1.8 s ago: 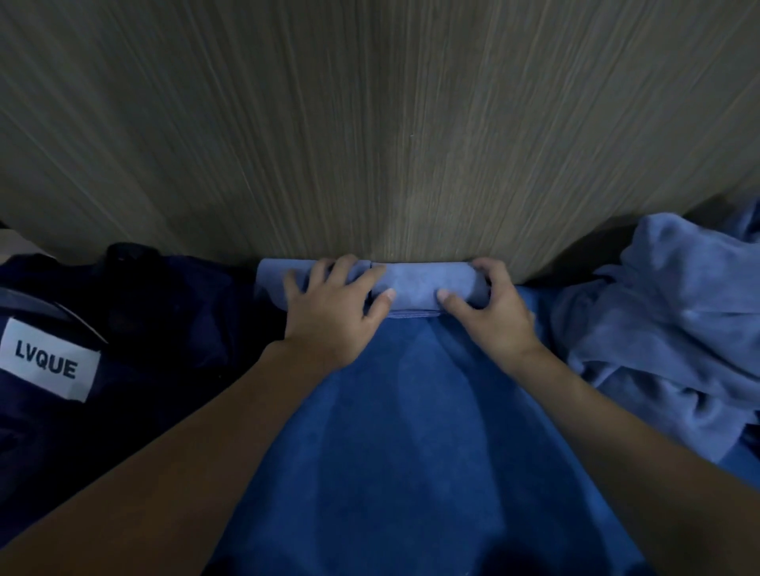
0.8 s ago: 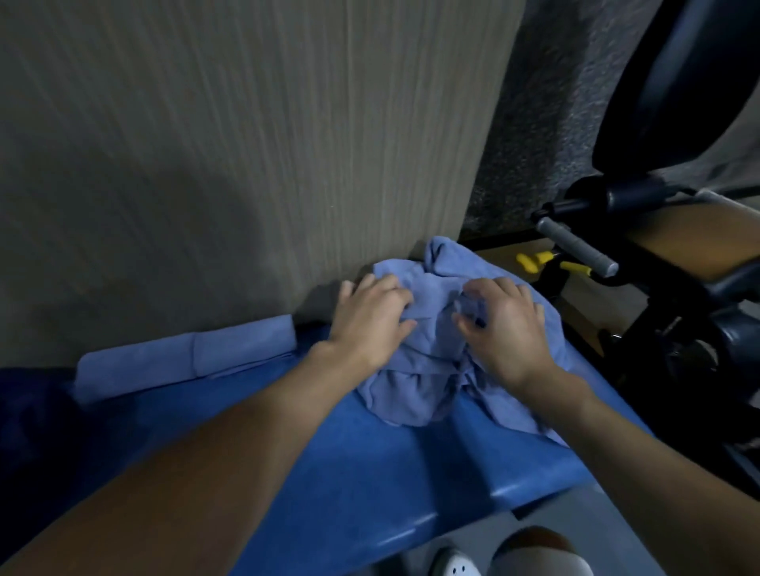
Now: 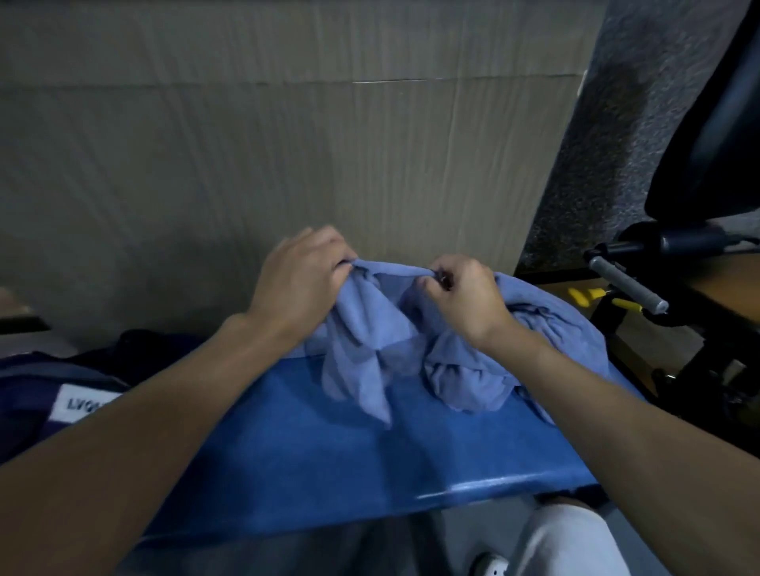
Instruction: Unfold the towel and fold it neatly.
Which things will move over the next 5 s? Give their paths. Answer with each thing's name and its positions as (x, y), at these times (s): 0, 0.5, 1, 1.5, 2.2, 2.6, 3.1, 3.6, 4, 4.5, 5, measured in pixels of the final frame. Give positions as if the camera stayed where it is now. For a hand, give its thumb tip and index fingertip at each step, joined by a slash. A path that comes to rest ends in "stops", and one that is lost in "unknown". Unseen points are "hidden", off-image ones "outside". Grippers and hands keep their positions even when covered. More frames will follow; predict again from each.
blue microfiber towel: (372, 333) (328, 412) (343, 443) (342, 441) (361, 419) (360, 422) (350, 417) (332, 407) (332, 401) (330, 383) (330, 377)
left hand: (346, 261)/(348, 267) (284, 363)/(285, 367) (307, 439)/(280, 473) (299, 391)/(286, 408) (279, 403)/(282, 376) (279, 437)/(262, 454) (268, 371)/(262, 378) (234, 333)/(229, 330) (231, 366)/(256, 347) (195, 339)/(213, 310) (191, 318)/(197, 293)
right hand: (426, 278)/(434, 293) (370, 355)/(363, 360) (358, 422)/(362, 406) (370, 418)/(373, 422) (409, 408)/(413, 389) (403, 434)/(423, 440) (411, 365)/(432, 396) (395, 376)/(390, 345) (390, 403)/(405, 320) (432, 340)/(420, 304) (420, 322)/(423, 296)

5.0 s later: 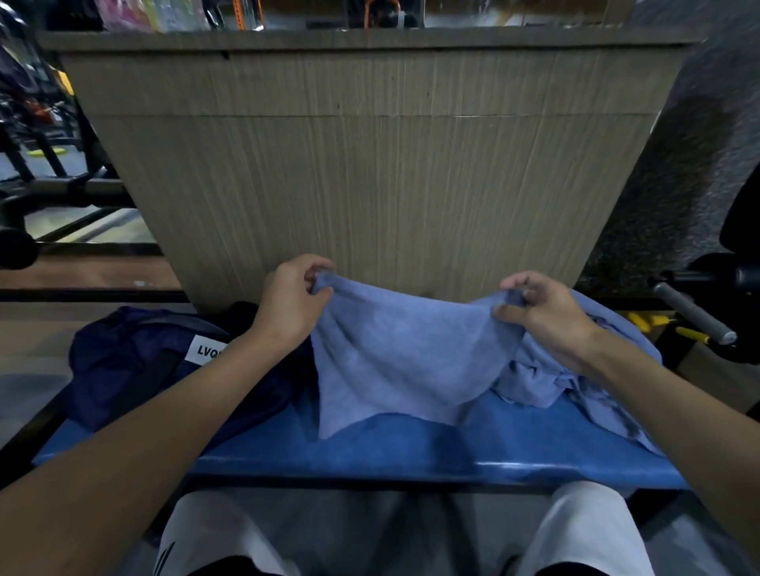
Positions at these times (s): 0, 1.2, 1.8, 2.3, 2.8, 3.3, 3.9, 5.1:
blue microfiber towel: (406, 353) (419, 328) (419, 332) (422, 322) (417, 430) (417, 422) (414, 421) (415, 430)
left hand: (326, 285)/(331, 267) (315, 275)/(328, 262) (322, 270)/(325, 269) (334, 301)/(337, 295) (337, 432)/(334, 439) (357, 376)/(357, 383) (361, 358)/(358, 363) (348, 377)/(350, 386)
right hand: (495, 308)/(500, 288) (532, 274)/(527, 267) (525, 270)/(529, 280) (526, 302)/(523, 307) (519, 456)/(521, 466) (474, 391)/(477, 401) (456, 362)/(456, 365) (470, 391)/(472, 392)

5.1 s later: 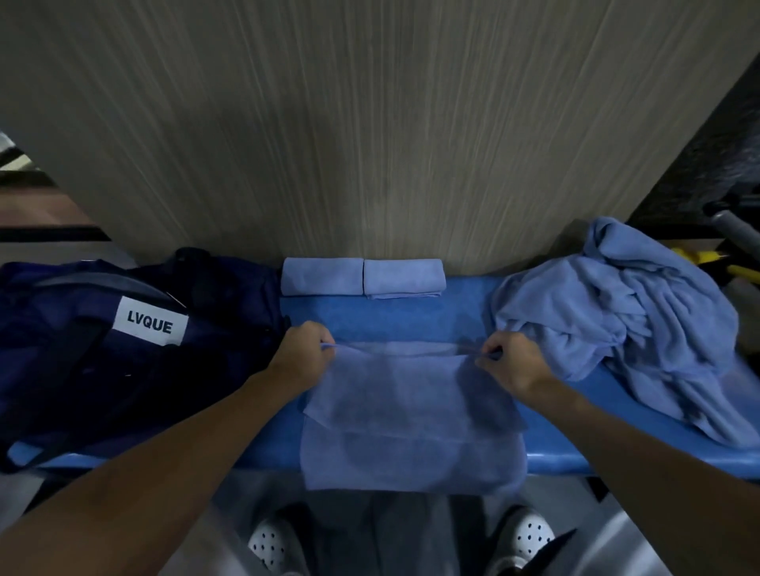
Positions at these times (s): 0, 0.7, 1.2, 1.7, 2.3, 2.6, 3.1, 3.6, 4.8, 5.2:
blue microfiber towel: (411, 413) (412, 415) (407, 404) (426, 344) (455, 336) (452, 319) (451, 317) (445, 312) (406, 441) (402, 459)
left hand: (326, 347)/(328, 359) (324, 356)/(326, 362) (313, 306)/(315, 310) (277, 254)/(275, 253) (259, 183)/(256, 175) (244, 182)/(251, 165) (239, 181)/(252, 154) (262, 189)/(268, 203) (276, 467)/(271, 471) (272, 429)/(269, 437)
right hand: (481, 362)/(485, 365) (474, 367)/(479, 366) (493, 346)/(505, 348) (569, 273)/(576, 284) (663, 175)/(677, 192) (656, 185)/(682, 193) (667, 169)/(664, 158) (653, 183)/(650, 216) (531, 479)/(551, 485) (528, 447)/(538, 453)

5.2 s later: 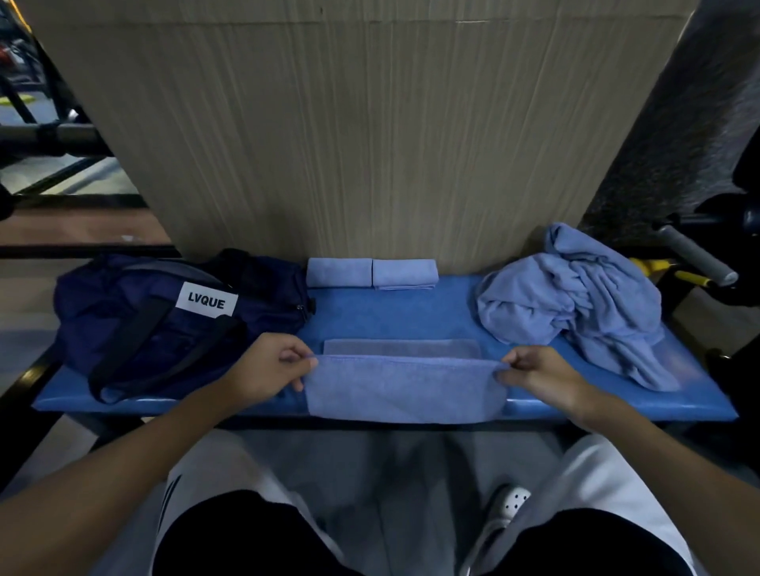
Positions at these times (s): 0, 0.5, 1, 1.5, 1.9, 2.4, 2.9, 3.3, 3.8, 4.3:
blue microfiber towel: (405, 382) (403, 376) (406, 370) (407, 371) (408, 372) (408, 374) (409, 369) stops
left hand: (311, 362)/(309, 367) (324, 342)/(319, 348) (332, 330)/(332, 333) (382, 366)/(388, 344) (363, 345)/(360, 331) (357, 335)/(353, 337) (354, 331)/(350, 335) (354, 332)/(350, 335) (395, 365)/(398, 344) (385, 365)/(386, 339)
right hand: (496, 377)/(503, 377) (474, 340)/(480, 347) (476, 337)/(477, 346) (435, 358)/(442, 350) (459, 339)/(457, 330) (459, 339)/(464, 341) (464, 323)/(464, 329) (461, 320)/(463, 327) (421, 354)/(422, 341) (432, 347)/(433, 335)

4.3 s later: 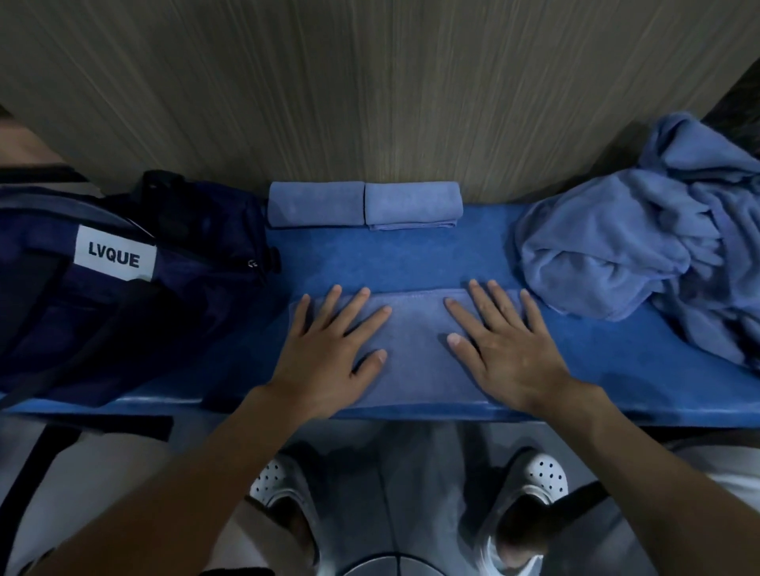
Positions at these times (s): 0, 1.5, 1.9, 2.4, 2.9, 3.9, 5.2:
blue microfiber towel: (416, 348) (421, 317) (398, 314) (393, 318) (431, 351) (430, 340) (430, 358)
left hand: (382, 351)/(384, 307) (434, 294)/(438, 299) (432, 286)/(426, 271) (422, 293)/(428, 248) (409, 294)/(387, 258) (410, 306)/(408, 283) (409, 319)/(393, 284)
right hand: (453, 327)/(453, 300) (470, 316)/(479, 309) (433, 320)/(430, 320) (430, 336)/(462, 316) (469, 307)/(484, 270) (467, 321)/(472, 292) (467, 333)/(469, 298)

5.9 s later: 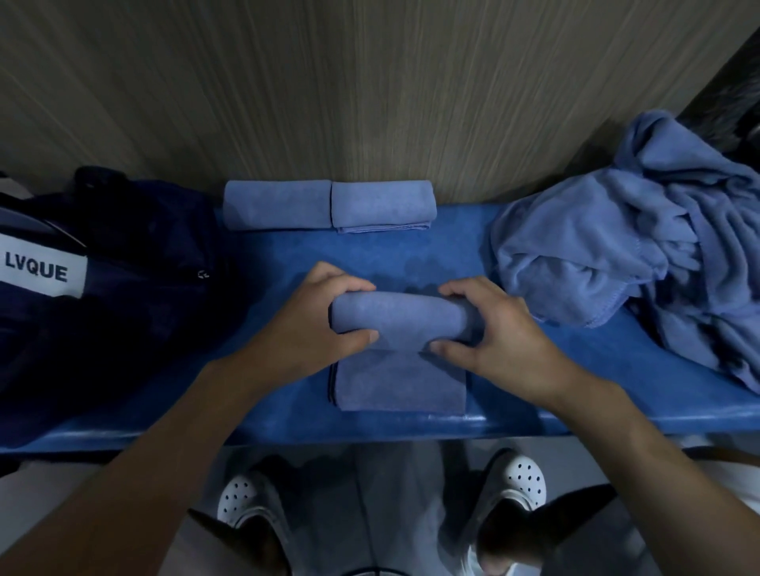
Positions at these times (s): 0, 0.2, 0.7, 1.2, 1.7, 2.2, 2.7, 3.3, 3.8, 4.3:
blue microfiber towel: (400, 347) (400, 368) (405, 389) (394, 352) (320, 259) (280, 248) (277, 244) (279, 243) (279, 243) hidden
crumpled blue towel: (701, 196) (701, 196) (701, 196) (701, 196) (701, 196) (701, 196) (701, 196) (701, 196) (752, 192) outside
left hand: (374, 333)/(375, 291) (380, 335)/(374, 334) (390, 404)/(390, 346) (373, 355)/(365, 307) (282, 267)/(267, 229) (299, 313)/(275, 254) (305, 305)/(281, 255) (567, 212)/(552, 189) (688, 182)/(709, 146) outside
right hand: (428, 345)/(434, 295) (437, 326)/(434, 337) (427, 399)/(432, 344) (417, 347)/(443, 316) (349, 254)/(351, 258) (307, 245)/(333, 239) (299, 237)/(327, 233) (636, 191)/(633, 198) (757, 188)/(743, 192) outside

